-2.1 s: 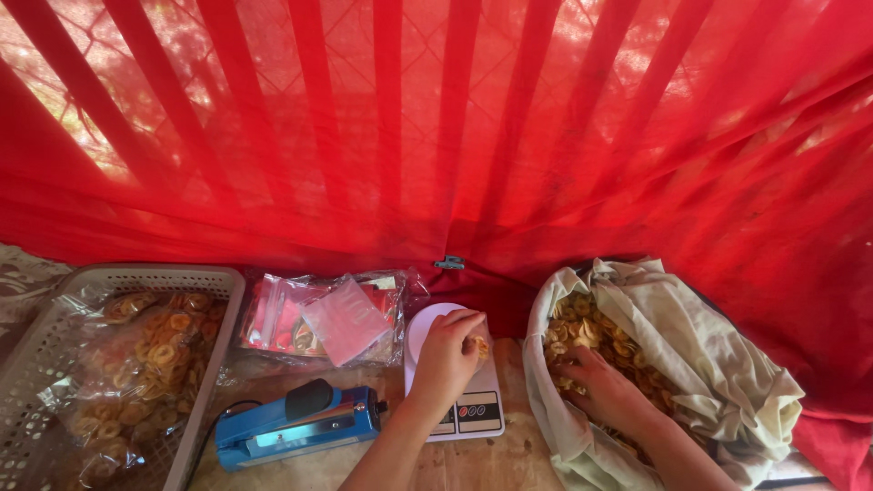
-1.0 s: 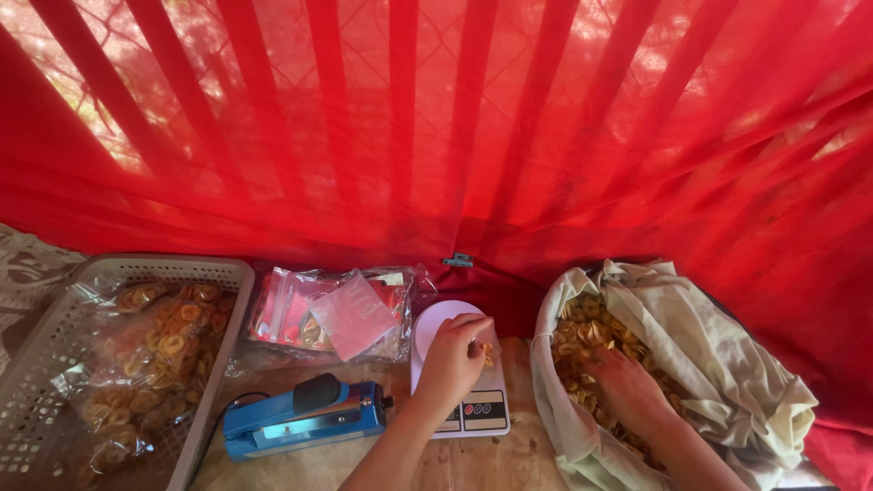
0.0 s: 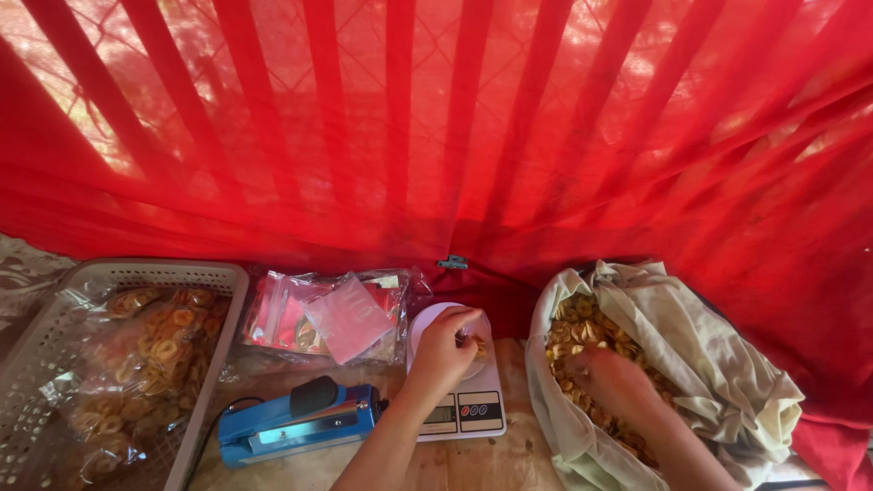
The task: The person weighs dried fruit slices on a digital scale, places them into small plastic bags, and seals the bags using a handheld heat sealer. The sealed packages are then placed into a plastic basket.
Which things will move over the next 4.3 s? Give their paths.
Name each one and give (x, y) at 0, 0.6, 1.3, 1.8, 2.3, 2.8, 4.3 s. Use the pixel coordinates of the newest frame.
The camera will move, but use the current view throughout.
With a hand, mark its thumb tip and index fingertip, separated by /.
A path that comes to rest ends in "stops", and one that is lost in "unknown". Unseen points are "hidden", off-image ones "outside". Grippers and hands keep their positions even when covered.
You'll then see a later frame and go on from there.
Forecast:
small clear plastic bag of dried fruit slices: (477, 346) (500, 359) (488, 352) (494, 356) (477, 343) (479, 345) (458, 346)
left hand: (473, 340)/(480, 310) (491, 354)/(502, 328) (480, 349)/(489, 320) (486, 352)/(495, 325) (471, 344)/(480, 314) (474, 346)/(482, 317) (445, 344)/(460, 322)
right hand: (581, 381)/(571, 372) (537, 348)/(531, 336) (600, 397)/(588, 387) (517, 346)/(518, 338) (583, 392)/(567, 380) (606, 377)/(605, 368) (479, 357)/(459, 333)

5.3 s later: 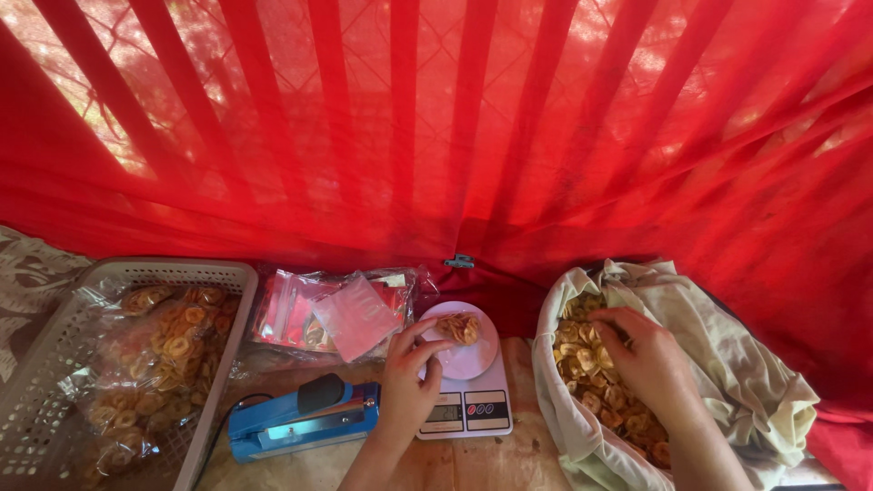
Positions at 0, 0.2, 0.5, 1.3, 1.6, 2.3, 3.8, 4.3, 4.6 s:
small clear plastic bag of dried fruit slices: (458, 329) (458, 329) (458, 329) (486, 366) (490, 365) (486, 329) (456, 345) (464, 352) (449, 374)
left hand: (436, 361)/(449, 343) (437, 364)/(450, 349) (447, 381)/(462, 363) (459, 370)/(454, 360) (469, 373)/(461, 360) (455, 323)/(453, 306) (420, 327)/(426, 330) (433, 344)/(436, 333) (425, 355)/(430, 359)
right hand: (596, 328)/(593, 313) (587, 339)/(574, 316) (514, 388)/(482, 361) (523, 364)/(520, 356) (520, 365)/(518, 351) (517, 310)/(500, 310) (494, 331)/(480, 322) (488, 322)/(475, 321) (467, 336)/(451, 334)

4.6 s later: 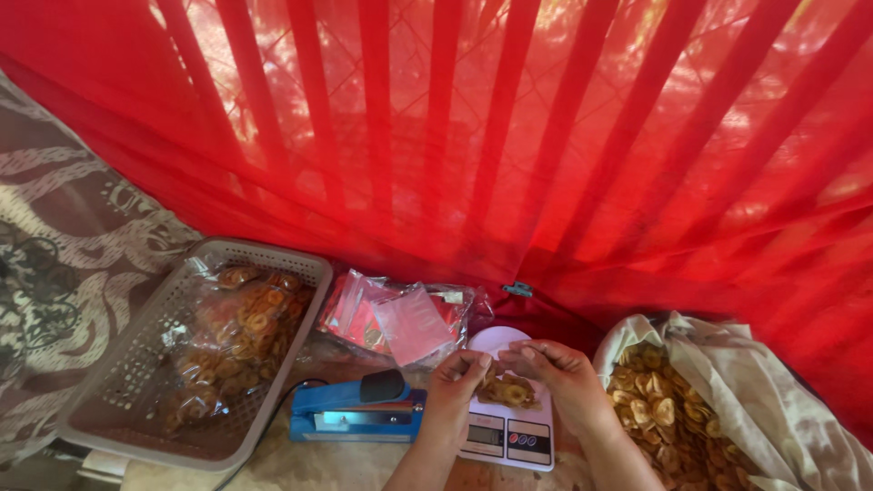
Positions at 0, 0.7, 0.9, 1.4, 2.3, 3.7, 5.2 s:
small clear plastic bag of dried fruit slices: (506, 385) (380, 415) (356, 428) (349, 448) stops
blue heat sealer: (357, 411) (357, 411) (357, 411) (357, 411) (357, 411) (346, 420) (335, 425)
left hand: (485, 362)/(489, 367) (364, 427)/(371, 407) (338, 433)/(345, 418) (336, 442)/(342, 437) (329, 444)/(339, 437) (352, 438)/(337, 431) (358, 433)/(334, 428)
right hand: (529, 350)/(513, 347) (395, 354)/(383, 342) (361, 410)/(347, 401) (389, 444)/(352, 439) (396, 455)/(368, 428) (378, 430)/(364, 406) (355, 435)/(336, 409)

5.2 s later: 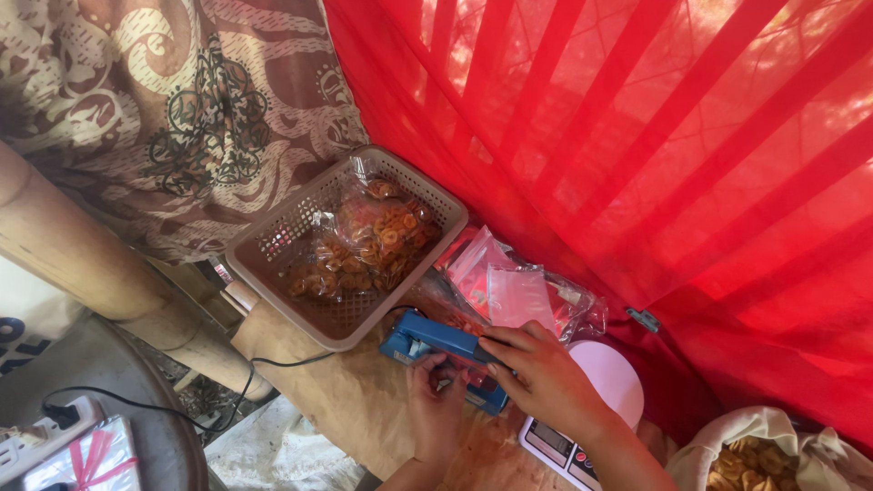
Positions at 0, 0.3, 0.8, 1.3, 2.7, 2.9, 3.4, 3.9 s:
small clear plastic bag of dried fruit slices: (457, 378) (452, 380) (442, 384) (450, 389) (565, 408) (602, 403) (598, 408) (592, 396)
left hand: (465, 373)/(447, 358) (463, 373)/(441, 361) (445, 372)/(433, 363) (456, 367)/(463, 374) (596, 379)/(594, 391) (620, 377)/(608, 358) (624, 397)/(631, 389) (613, 376)/(620, 384)
right hand: (490, 373)/(480, 343) (493, 382)/(485, 352) (494, 385)/(489, 356) (497, 382)/(495, 355) (566, 411)/(577, 375) (616, 420)/(606, 396) (631, 410)/(614, 389) (654, 419)/(643, 399)

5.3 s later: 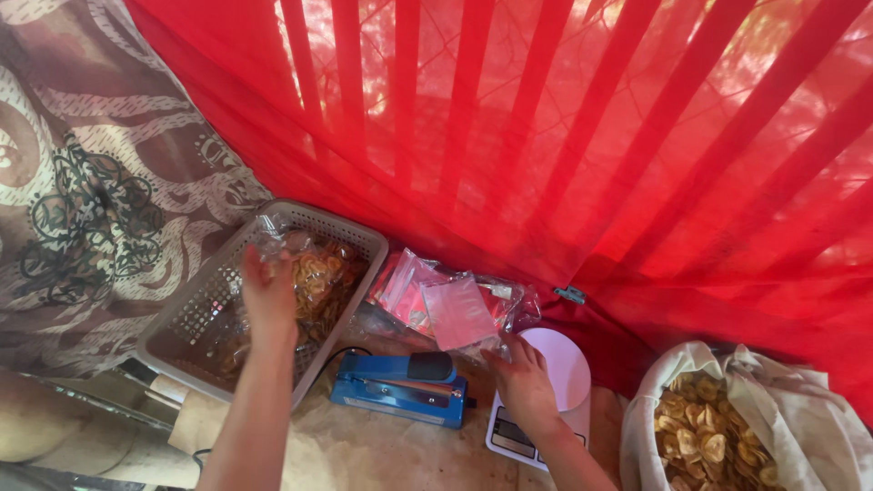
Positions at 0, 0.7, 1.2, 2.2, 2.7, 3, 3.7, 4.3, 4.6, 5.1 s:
small clear plastic bag of dried fruit slices: (280, 248) (320, 267) stops
small clear plastic bag: (494, 348) (536, 369) (592, 372) (634, 388) (652, 397) (655, 416) (657, 394) (653, 404) (645, 378) (659, 412)
left hand: (284, 255)/(253, 245) (543, 409)/(521, 361) (561, 373)/(566, 377) (618, 393)/(626, 386) (649, 414)/(660, 394) (657, 424)/(661, 391) (643, 398)/(657, 386) (650, 417)/(663, 389) (633, 390)/(644, 361) (657, 430)/(672, 403)
right hand: (500, 374)/(487, 353) (550, 361)/(543, 349) (642, 368)/(644, 353) (732, 464)/(729, 453) (711, 442)/(703, 431) (679, 426)/(676, 412) (713, 478)/(699, 447) (688, 412)/(681, 399) (716, 480)/(706, 460) (716, 440)/(704, 417)

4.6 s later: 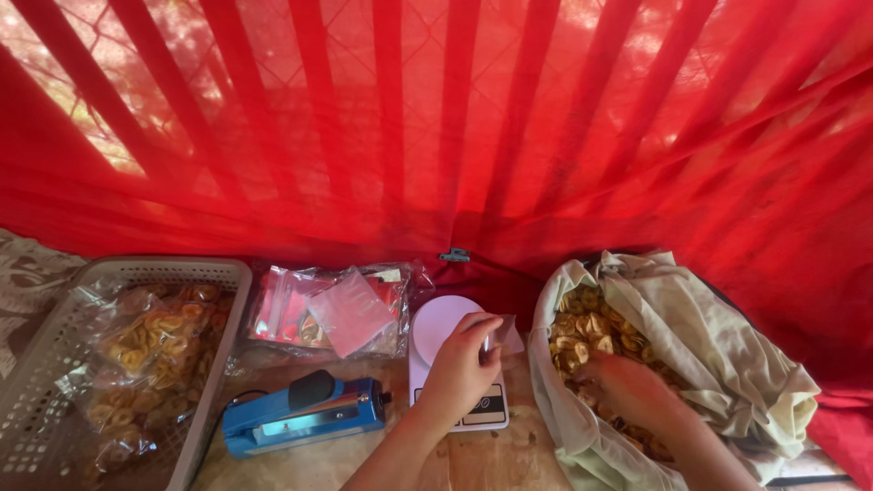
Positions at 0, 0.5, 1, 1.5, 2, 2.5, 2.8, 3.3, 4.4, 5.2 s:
small clear plastic bag: (505, 336) (525, 359) (502, 343) (500, 343) (503, 348) (515, 366) (522, 369) (482, 318) (479, 304) (484, 323)
left hand: (498, 350)/(500, 320) (528, 377)/(533, 347) (494, 352)/(495, 320) (495, 353)/(496, 321) (496, 359)/(498, 327) (517, 377)/(519, 346) (525, 386)/(530, 354) (476, 331)/(475, 297) (472, 319)/(473, 287) (476, 332)/(479, 300)
right hand: (585, 392)/(575, 377) (574, 364)/(561, 347) (573, 380)/(555, 352) (603, 328)/(592, 310) (615, 406)/(595, 390) (592, 387)/(573, 366) (564, 370)/(562, 357) (606, 400)/(586, 383) (579, 430)/(555, 395) (594, 353)/(584, 339)

